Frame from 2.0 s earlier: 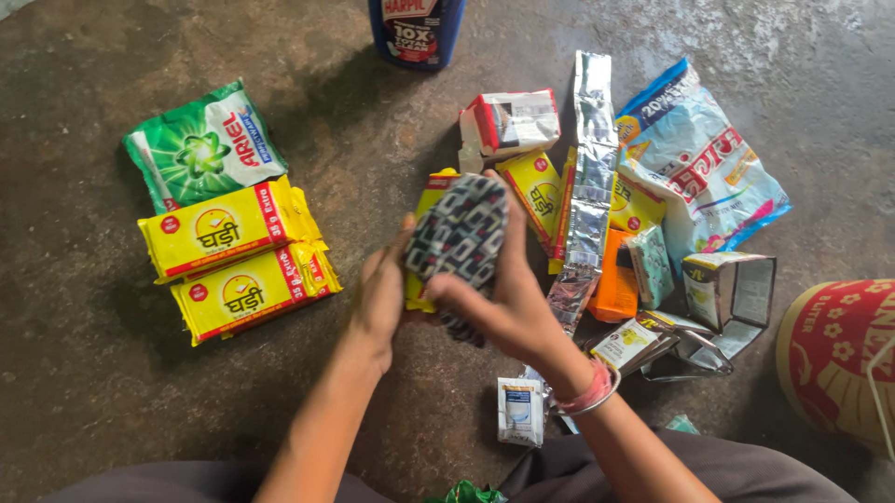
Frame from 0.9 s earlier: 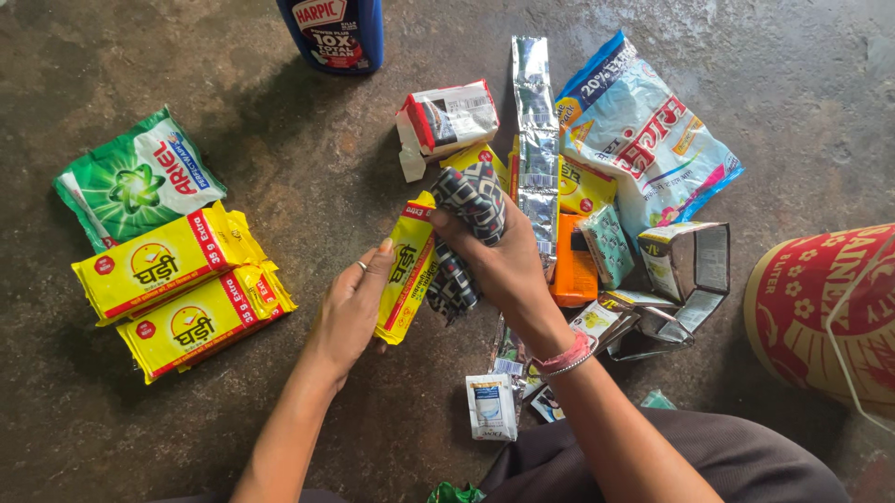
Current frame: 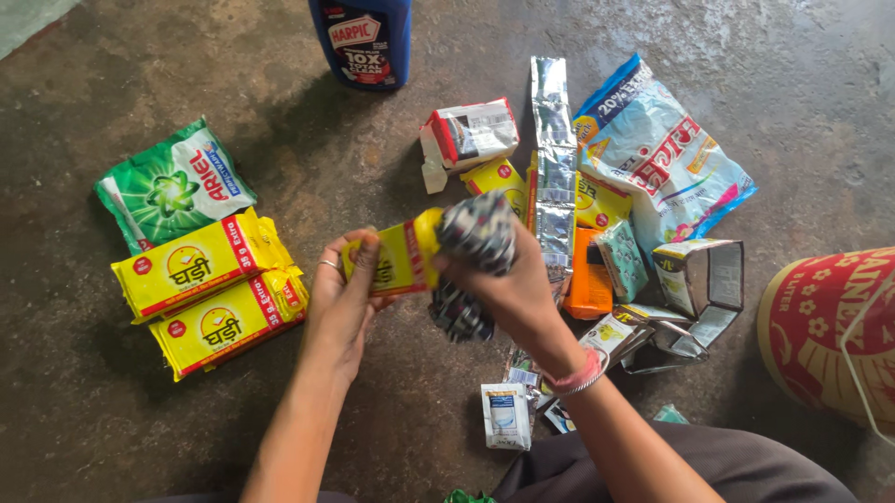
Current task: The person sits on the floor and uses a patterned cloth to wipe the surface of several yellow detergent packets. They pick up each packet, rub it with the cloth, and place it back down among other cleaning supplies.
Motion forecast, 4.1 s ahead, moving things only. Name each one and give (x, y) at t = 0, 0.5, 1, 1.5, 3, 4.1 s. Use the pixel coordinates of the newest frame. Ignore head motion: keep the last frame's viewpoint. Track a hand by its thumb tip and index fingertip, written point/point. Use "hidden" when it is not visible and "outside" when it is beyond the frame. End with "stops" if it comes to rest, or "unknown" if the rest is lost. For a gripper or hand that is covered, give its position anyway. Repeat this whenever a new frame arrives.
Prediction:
black and white patterned cloth: (473, 254) (375, 318) (385, 287) (424, 261) (376, 313) (399, 305)
large yellow detergent packet: (397, 257) (351, 267) (346, 322) (368, 312) (321, 275) (331, 275)
left hand: (367, 241)/(369, 235) (300, 234)/(384, 217) (302, 239)/(407, 220) (302, 241)/(409, 239) (235, 254)/(323, 204) (263, 240)/(355, 195)
right hand: (440, 267)/(455, 232) (370, 334)/(393, 262) (388, 301)/(387, 257) (421, 264)/(430, 220) (400, 342)/(376, 277) (422, 326)/(392, 266)

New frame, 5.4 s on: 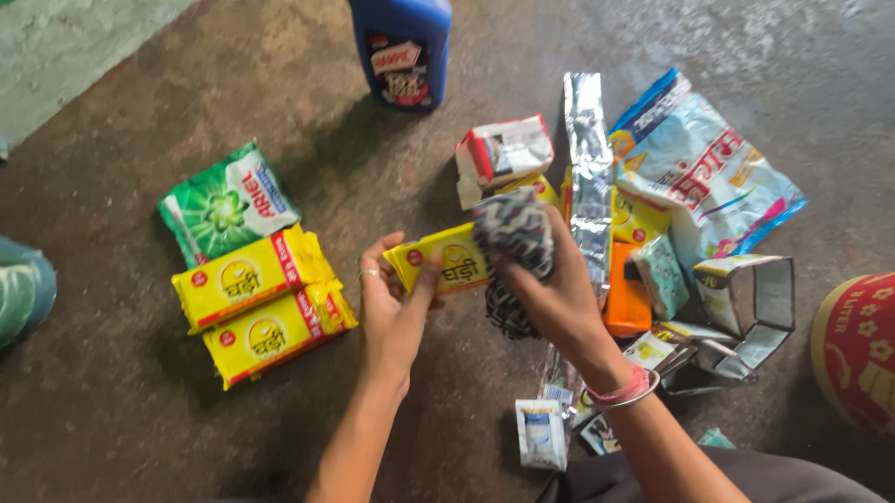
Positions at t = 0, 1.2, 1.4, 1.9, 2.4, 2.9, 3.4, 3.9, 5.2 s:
black and white patterned cloth: (513, 254) (564, 237) (559, 248) (517, 251) (533, 257) (552, 259) (552, 287) (559, 249) (475, 301)
large yellow detergent packet: (447, 260) (501, 277) (504, 276) (465, 276) (491, 289) (505, 288) (495, 287) (432, 262) (451, 267)
left hand: (432, 262)/(402, 240) (512, 315)/(498, 246) (510, 316)/(498, 246) (468, 300)/(476, 234) (491, 318)/(498, 244) (509, 320)/(508, 248) (510, 298)/(505, 253) (375, 241)/(428, 228) (409, 266)/(444, 237)
right hand: (495, 259)/(509, 203) (553, 236)/(556, 209) (571, 211)/(549, 219) (514, 246)/(491, 232) (532, 242)/(516, 244) (556, 232)/(537, 242) (546, 240)/(521, 251) (596, 205)/(547, 210) (452, 294)/(457, 243)

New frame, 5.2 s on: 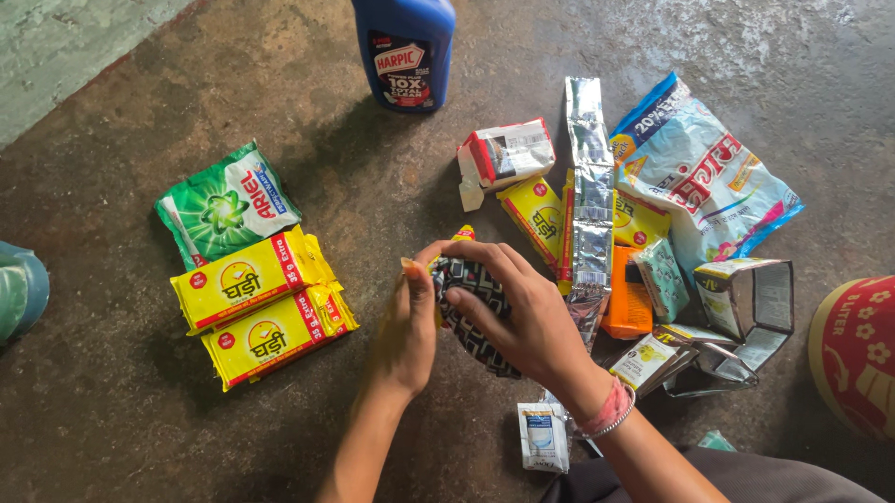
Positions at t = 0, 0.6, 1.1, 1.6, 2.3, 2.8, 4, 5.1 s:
black and white patterned cloth: (475, 307) (461, 315) (509, 290) (456, 301) (475, 296) (484, 292) (529, 302) (503, 305)
large yellow detergent packet: (450, 272) (439, 268) (438, 277) (450, 264) (455, 270) (463, 282) (432, 280) (431, 266)
left hand: (409, 272)/(443, 242) (371, 269)/(437, 243) (357, 262)/(434, 243) (381, 267)/(460, 240) (398, 268)/(475, 253) (408, 270)/(469, 256) (349, 261)/(401, 253) (439, 332)/(415, 241)
right hand: (452, 300)/(457, 249) (438, 339)/(465, 279) (491, 265)/(519, 231) (452, 331)/(450, 257) (463, 309)/(468, 261) (465, 292)/(475, 256) (532, 232)/(515, 217) (494, 257)/(489, 251)

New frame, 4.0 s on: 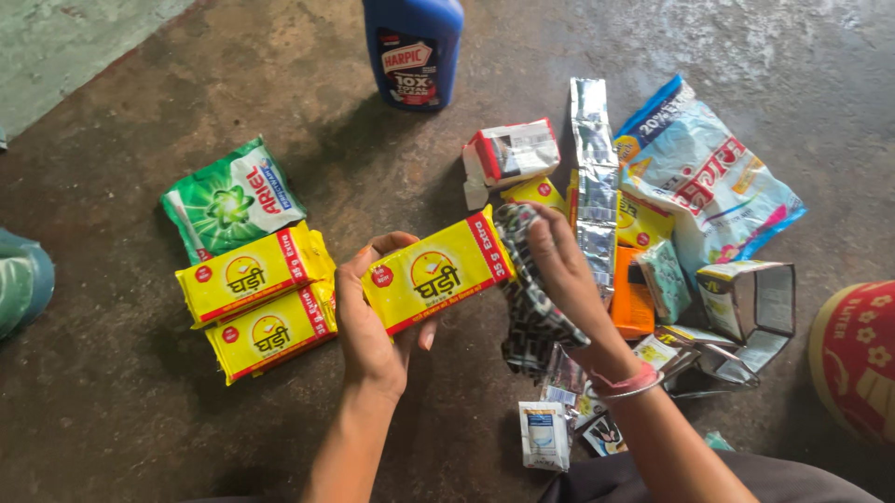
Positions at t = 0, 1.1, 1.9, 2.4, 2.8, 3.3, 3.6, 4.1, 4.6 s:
black and white patterned cloth: (531, 296) (506, 299) (531, 279) (484, 290) (479, 296) (540, 303) (546, 316) stops
large yellow detergent packet: (436, 272) (435, 260) (443, 261) (441, 264) (455, 264) (462, 260) stops
left hand: (355, 253)/(406, 245) (444, 324)/(421, 233) (447, 298)/(432, 215) (468, 304)/(431, 215) (464, 302)/(443, 216) (480, 302)/(420, 203) (482, 308)/(414, 192) (480, 311)/(416, 188) (477, 308)/(430, 191)
right hand: (536, 227)/(519, 212) (498, 251)/(493, 245) (572, 214)/(575, 200) (455, 307)/(479, 241) (470, 313)/(454, 264) (540, 231)/(513, 220) (530, 239)/(507, 220) (531, 243)/(516, 224) (530, 245)/(512, 225)

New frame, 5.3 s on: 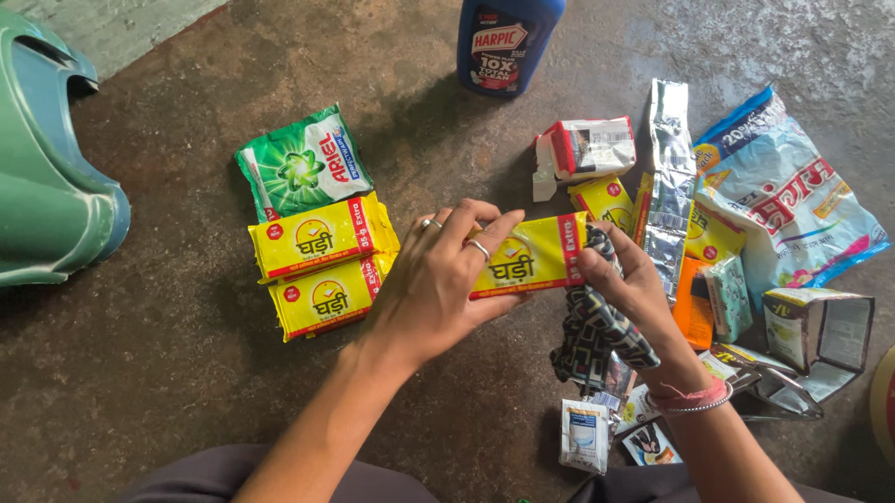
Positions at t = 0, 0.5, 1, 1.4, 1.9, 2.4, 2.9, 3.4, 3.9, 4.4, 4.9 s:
black and white patterned cloth: (596, 319) (595, 302) (593, 304) (591, 305) (589, 304) (589, 304) (569, 316) (567, 316) (581, 303) (606, 307) (541, 346)
large yellow detergent packet: (520, 256) (404, 270) (347, 284) (341, 291) (342, 291) (343, 291) (344, 292) (349, 270) (352, 267) (336, 288) (336, 288)
small yellow detergent packet: (604, 204) (604, 204) (604, 204) (604, 204) (604, 204) (604, 204) (604, 204) (604, 204) (604, 204) (604, 204) (516, 267)
left hand: (515, 304)/(517, 213) (396, 308)/(390, 234) (347, 309)/(311, 231) (337, 288)/(257, 202) (333, 289)/(282, 236) (334, 288)/(275, 241) (365, 292)/(317, 191) (390, 318)/(355, 182) (392, 317)/(358, 180) (444, 236)/(433, 176) (464, 256)/(471, 214)
right hand: (585, 253)/(577, 233) (578, 246)/(576, 229) (575, 247)/(576, 235) (574, 246)/(576, 239) (573, 248)/(575, 237) (571, 247)/(576, 240) (538, 269)/(549, 255) (539, 267)/(573, 220) (570, 250)/(598, 225) (576, 256)/(648, 205) (511, 338)/(536, 238)

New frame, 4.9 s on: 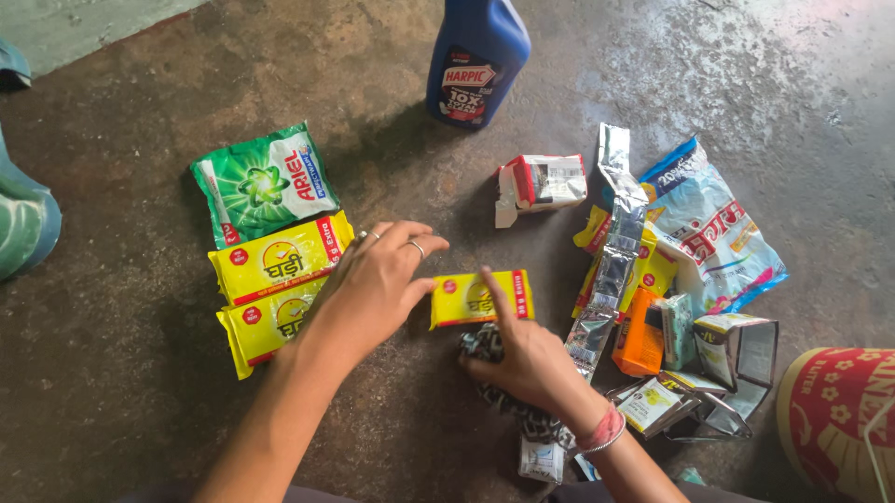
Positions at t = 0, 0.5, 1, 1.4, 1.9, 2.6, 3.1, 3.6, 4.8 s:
black and white patterned cloth: (501, 374) (588, 309) (563, 308) (584, 299) (589, 313) (574, 317) (583, 316) (508, 315) (504, 305)
small yellow detergent packet: (596, 251) (596, 251) (596, 251) (596, 251) (596, 251) (593, 266) (523, 287) (474, 292) (488, 293)
long silver foil sachet strip: (613, 263) (613, 263) (613, 263) (609, 247) (568, 277) stops
left hand: (430, 286)/(438, 244) (455, 365)/(432, 292) (466, 344)/(438, 289) (466, 331)/(441, 279) (465, 330)/(443, 278) (465, 331)/(441, 279) (466, 330)/(438, 281) (471, 329)/(427, 271) (466, 331)/(435, 279)
right hand: (472, 367)/(496, 267) (599, 256)/(575, 251) (576, 282)/(564, 235) (581, 272)/(604, 232) (579, 283)/(656, 239) (556, 322)/(615, 267) (558, 317)/(575, 267) (502, 329)/(502, 260) (470, 319)/(461, 277)

